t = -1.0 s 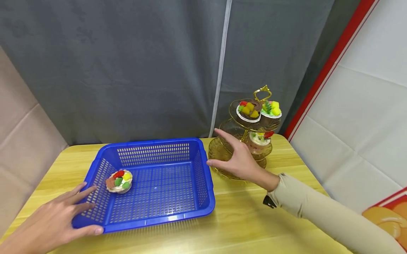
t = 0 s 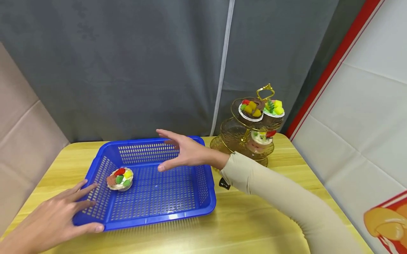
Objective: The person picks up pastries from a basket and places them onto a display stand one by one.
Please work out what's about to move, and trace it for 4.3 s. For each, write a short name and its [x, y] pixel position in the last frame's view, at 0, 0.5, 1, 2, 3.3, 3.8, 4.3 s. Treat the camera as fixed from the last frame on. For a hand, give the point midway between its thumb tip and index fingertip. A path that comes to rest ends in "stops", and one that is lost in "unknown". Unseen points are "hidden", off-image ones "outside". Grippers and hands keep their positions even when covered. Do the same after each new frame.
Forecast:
cream pastry with red, yellow and green fruit and a brown wafer: [120, 179] [120, 179] [120, 179] [120, 179] [125, 183] [140, 179] [158, 166]
right hand: [156, 149] [135, 160] [126, 172] [118, 181] [120, 186] [135, 180] [153, 168]

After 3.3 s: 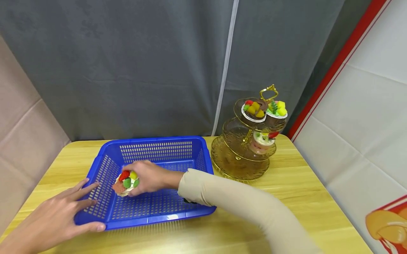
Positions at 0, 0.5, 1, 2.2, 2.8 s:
cream pastry with red, yellow and green fruit and a brown wafer: [127, 183] [142, 179] [160, 166] [229, 147] [242, 143]
right hand: [122, 185] [137, 180] [156, 168] [227, 146] [240, 142]

